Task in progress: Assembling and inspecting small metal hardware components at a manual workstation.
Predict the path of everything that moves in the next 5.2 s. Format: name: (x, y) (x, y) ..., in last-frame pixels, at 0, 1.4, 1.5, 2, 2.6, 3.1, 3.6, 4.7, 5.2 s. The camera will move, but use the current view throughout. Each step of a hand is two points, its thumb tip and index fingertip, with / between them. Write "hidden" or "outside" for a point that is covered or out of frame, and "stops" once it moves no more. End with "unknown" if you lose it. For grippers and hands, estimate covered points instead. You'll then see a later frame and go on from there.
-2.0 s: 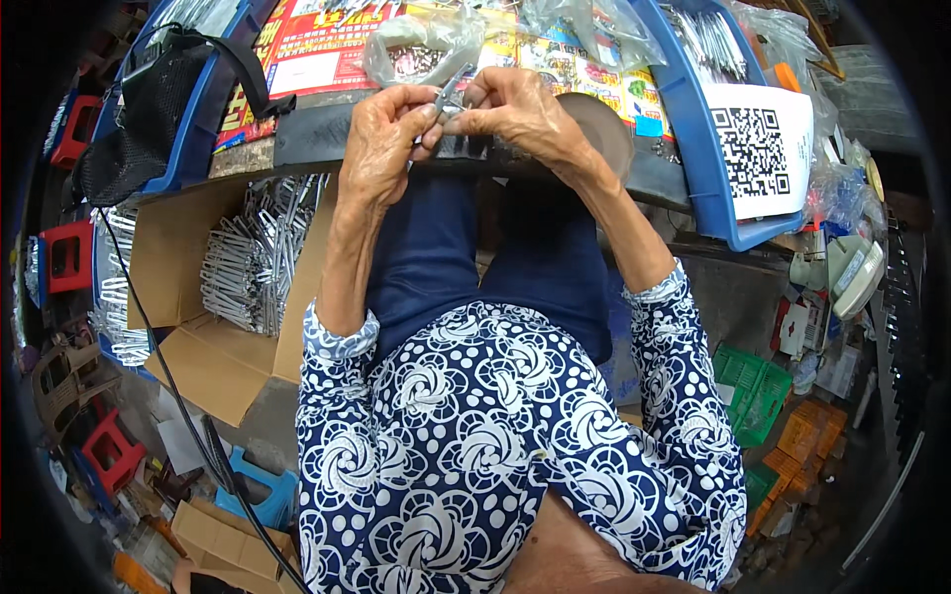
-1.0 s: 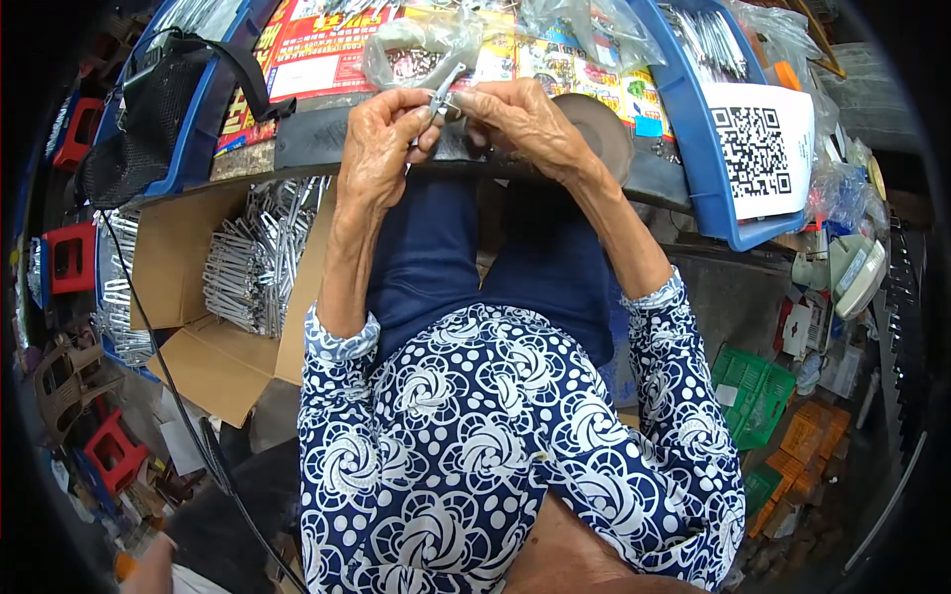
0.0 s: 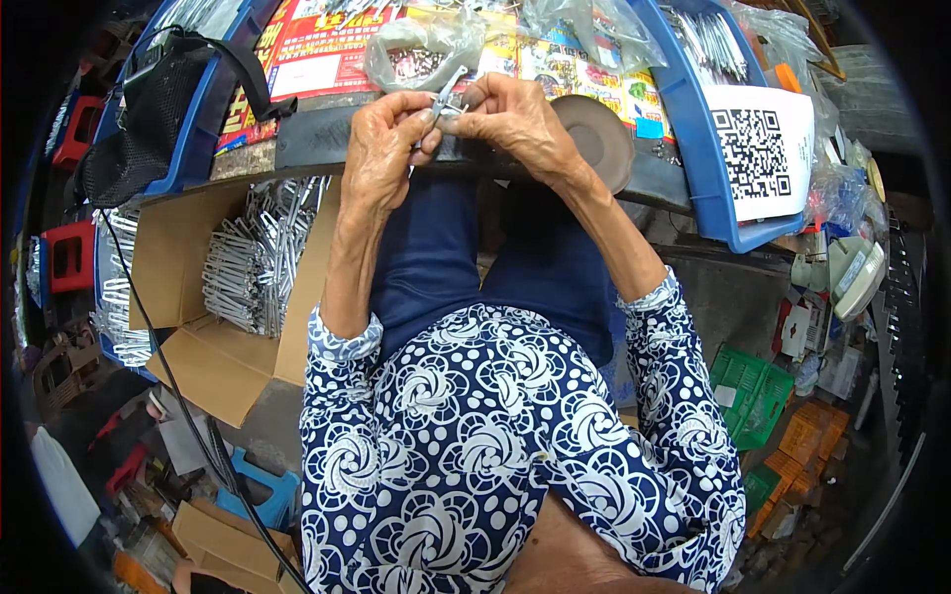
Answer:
flat silver metal bar: (435, 113) (432, 110) (433, 111) (437, 110) (442, 110) (440, 110) (460, 116) (345, 111) (329, 146)
left hand: (431, 113)/(440, 106) (430, 111)/(435, 102) (432, 111)/(436, 102) (434, 112)/(440, 104) (440, 112)/(441, 103) (438, 114)/(438, 101) (461, 119)/(461, 114) (347, 99)/(347, 91) (326, 98)/(325, 93)
right hand: (452, 114)/(456, 106) (461, 110)/(463, 127) (459, 115)/(464, 124) (462, 117)/(461, 127) (460, 115)/(462, 125) (464, 122)/(468, 134) (470, 121)/(483, 138) (550, 139)/(538, 141) (558, 170)/(547, 172)

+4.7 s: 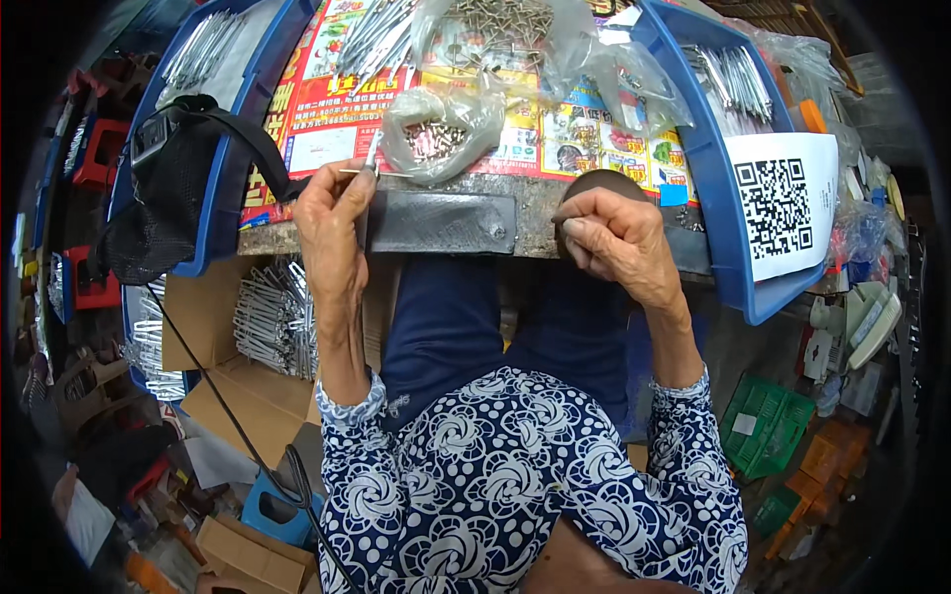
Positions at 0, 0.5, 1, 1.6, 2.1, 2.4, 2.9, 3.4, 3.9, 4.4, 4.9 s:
flat silver metal bar: (367, 181) (354, 209) (355, 175) (345, 186) (349, 198) stops
left hand: (369, 175)/(368, 164) (347, 164)/(346, 156) (348, 160)/(339, 151) (325, 189)/(316, 167) (475, 293)/(483, 283) (484, 298)/(490, 289) (502, 304)/(508, 296) (491, 306)/(500, 295) (532, 309)/(545, 303) (515, 316)/(513, 313) (510, 316)/(516, 312)
right hand: (571, 221)/(560, 220) (579, 248)/(568, 247) (580, 264)/(569, 263) (572, 302)/(563, 300) (527, 323)/(528, 314) (517, 327)/(516, 317) (513, 325)/(514, 318) (541, 324)/(538, 318) (661, 273)/(652, 264) (731, 101)/(723, 101) (692, 97)/(689, 86)

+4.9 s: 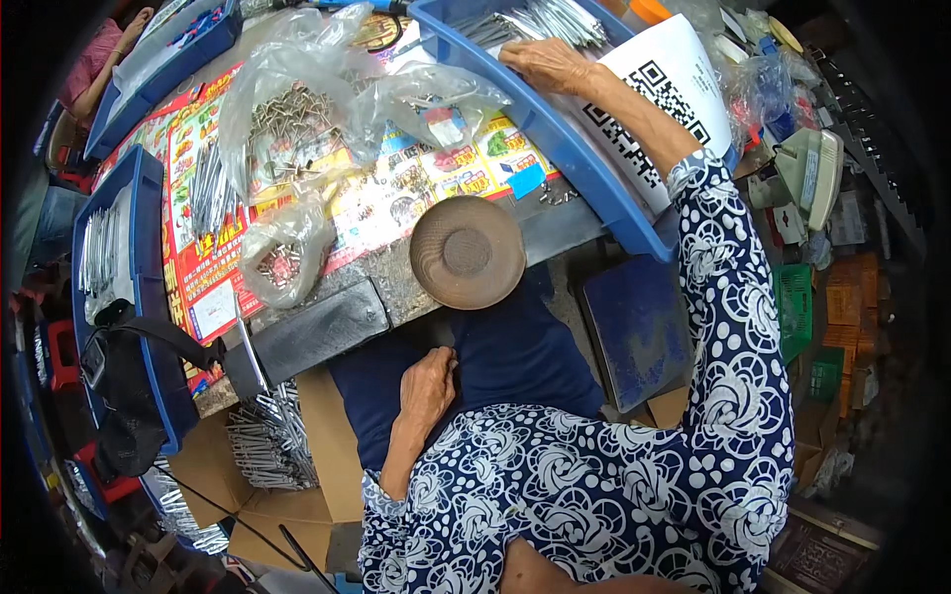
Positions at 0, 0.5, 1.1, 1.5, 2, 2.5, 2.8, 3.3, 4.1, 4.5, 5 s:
flat silver metal bar: hidden hidden hidden (553, 66) (474, 143) (487, 143) (505, 137) (408, 323) (391, 348) (376, 348) (373, 348)
flat silver metal bar: hidden hidden hidden hidden (455, 175) (473, 191) (481, 207) stops
left hand: (449, 364)/(452, 358) (449, 363)/(452, 357) (447, 363)/(451, 355) (446, 362)/(451, 351) (445, 361)/(451, 351) (444, 363)/(449, 352) (423, 378)/(425, 365) (377, 328)/(384, 303) (352, 327)/(365, 310) (347, 334)/(363, 318) (351, 334)/(369, 324)
right hand: (519, 68)/(510, 60) (515, 67)/(512, 57) (512, 55)/(511, 43) (535, 44)/(546, 39) (493, 167)/(508, 155) (498, 159)/(510, 150) (506, 143)/(513, 137) (405, 325)/(410, 328) (395, 337)/(394, 344) (471, 119)/(457, 119) (446, 125)/(446, 109)

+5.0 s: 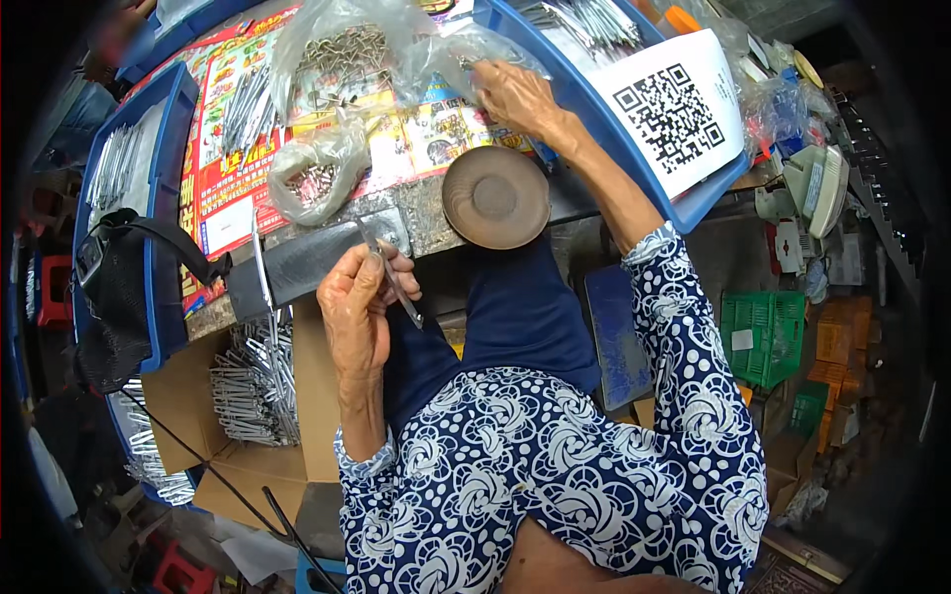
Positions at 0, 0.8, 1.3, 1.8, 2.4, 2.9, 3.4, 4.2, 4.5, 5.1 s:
flat silver metal bar: (391, 275) (395, 274) (388, 280) (388, 279) (376, 269) (372, 267) (373, 212) (380, 134) (387, 123) (399, 122)
small wire spring: hidden hidden hidden hidden (436, 112) (401, 114) (398, 119) (412, 110) stops
right hand: (485, 88)/(487, 74) (478, 97)/(465, 78) (478, 94)/(470, 75) (485, 88)/(479, 77) (445, 109)/(441, 104) (412, 115)/(408, 108) (401, 121)/(406, 116) (423, 107)/(428, 117) (424, 109)/(425, 120) (430, 105)/(430, 116)

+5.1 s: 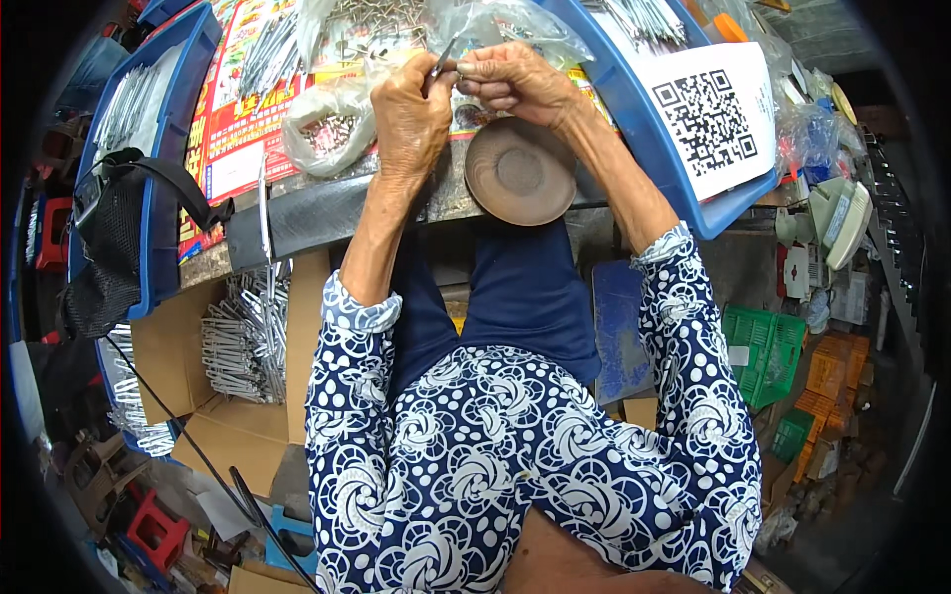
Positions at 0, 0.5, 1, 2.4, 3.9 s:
flat silver metal bar: (431, 80) (431, 79) (427, 78) (411, 114) (416, 121)
small wire spring: (452, 65) (458, 69) (450, 73) (439, 87) (447, 87)
left hand: (451, 75)/(447, 70) (453, 76)/(451, 75) (444, 76)/(440, 73) (431, 89)/(431, 81) (437, 88)/(441, 94)
right hand: (466, 67)/(464, 78) (469, 64)/(463, 79) (461, 66)/(449, 79) (450, 85)/(457, 94) (454, 80)/(459, 73)

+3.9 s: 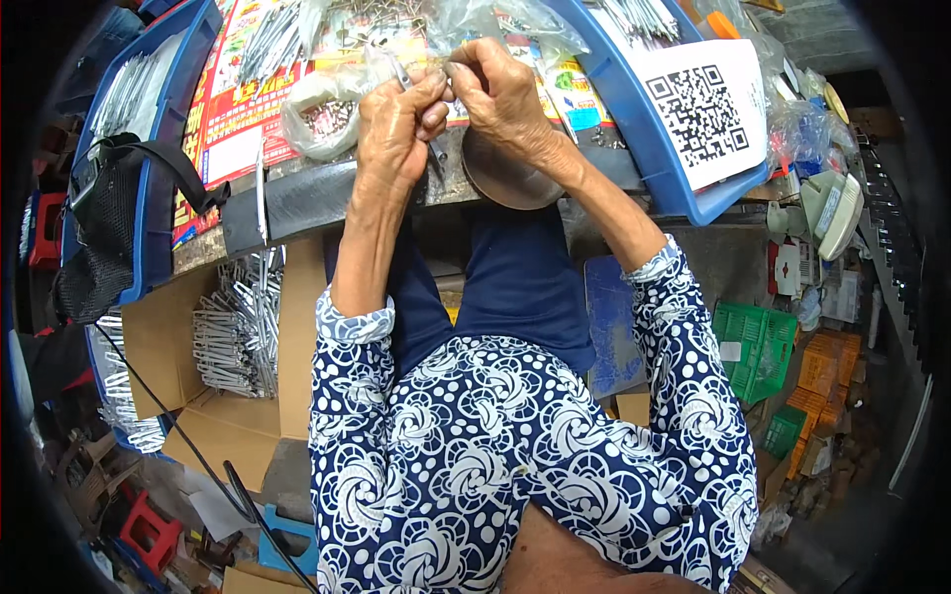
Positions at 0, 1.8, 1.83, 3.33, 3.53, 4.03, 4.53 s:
left hand: (437, 75)/(442, 81) (437, 84)/(445, 93) (438, 85)/(446, 94) (437, 88)/(435, 87) (441, 91)/(434, 91) (433, 86)/(441, 87) (434, 93)/(442, 102)
right hand: (454, 67)/(460, 61) (459, 75)/(465, 72) (459, 75)/(465, 73) (451, 83)/(456, 86) (455, 85)/(456, 93) (458, 82)/(461, 84) (458, 86)/(462, 84)

